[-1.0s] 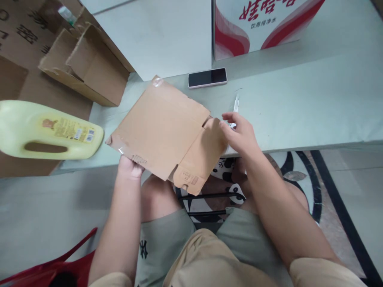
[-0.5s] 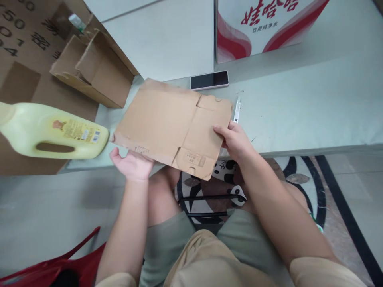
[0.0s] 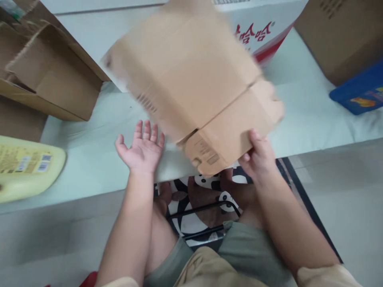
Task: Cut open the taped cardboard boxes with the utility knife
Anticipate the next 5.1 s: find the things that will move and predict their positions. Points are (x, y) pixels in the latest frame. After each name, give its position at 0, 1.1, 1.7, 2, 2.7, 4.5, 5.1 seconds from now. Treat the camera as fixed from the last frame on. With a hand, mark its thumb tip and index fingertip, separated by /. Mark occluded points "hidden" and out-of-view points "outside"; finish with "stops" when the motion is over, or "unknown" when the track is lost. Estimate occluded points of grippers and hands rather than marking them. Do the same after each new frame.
flattened brown cardboard box: (191, 88) (293, 50) stops
taped cardboard box with torn surface: (51, 76) (51, 76) (43, 83) (82, 95) (187, 141) (189, 137) (183, 145)
left hand: (115, 130)/(140, 125) (127, 125)/(123, 143) (85, 138)/(82, 158) (45, 158)/(56, 173) (93, 144)/(139, 134) (152, 129)/(157, 122) (157, 134)/(150, 117)
right hand: (250, 127)/(243, 135) (242, 90)/(241, 90) outside/(13, 113) (42, 96)/(57, 109) (209, 149)/(231, 117) (212, 173)/(203, 154) (220, 150)/(217, 136)

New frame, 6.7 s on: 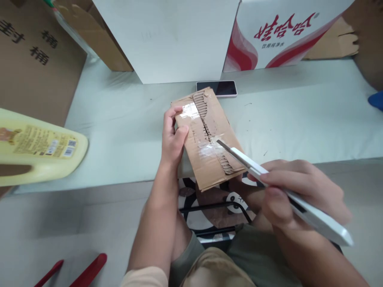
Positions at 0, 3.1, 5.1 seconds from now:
taped cardboard box with torn surface: (206, 140) (207, 127) (199, 137)
left hand: (188, 125)/(181, 110) (152, 130)/(161, 130) unknown

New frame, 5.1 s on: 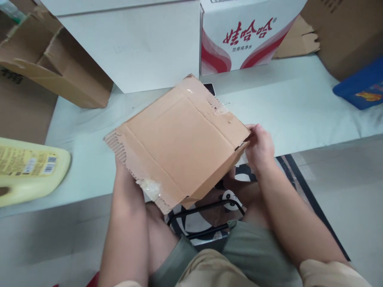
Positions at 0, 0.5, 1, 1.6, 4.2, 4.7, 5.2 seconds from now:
taped cardboard box with torn surface: (180, 142) (183, 156) (187, 173) (178, 136) (222, 67) (222, 67) hidden

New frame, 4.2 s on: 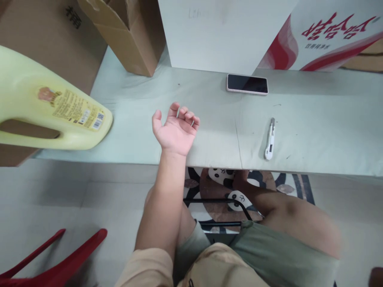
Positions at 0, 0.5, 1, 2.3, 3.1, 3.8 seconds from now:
left hand: (157, 105)/(176, 107) (180, 105)/(173, 105) (195, 107)/(181, 111) (211, 112)/(200, 106) (200, 104)/(203, 131) (206, 105)/(207, 135)

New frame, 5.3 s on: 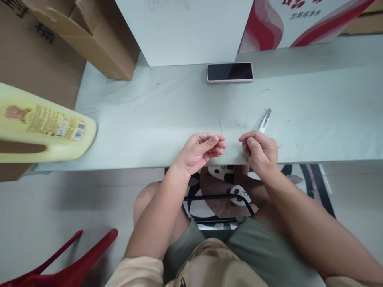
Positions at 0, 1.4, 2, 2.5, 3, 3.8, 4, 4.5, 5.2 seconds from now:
taped brown cardboard box: (93, 38) (93, 38) (93, 38) (93, 38) (126, 64) (200, 122) (206, 117) (204, 128) (205, 81)
left hand: (222, 135)/(223, 140) (234, 193)/(239, 188) (211, 145)/(210, 135) (119, 101)/(124, 112) (104, 111)/(105, 118) (111, 106)/(157, 103) (136, 100)/(161, 98) (161, 105)/(168, 100) (166, 102)/(183, 123)
right hand: (247, 139)/(237, 144) (249, 139)/(240, 144) (246, 142)/(238, 146) (169, 115)/(177, 128) unknown

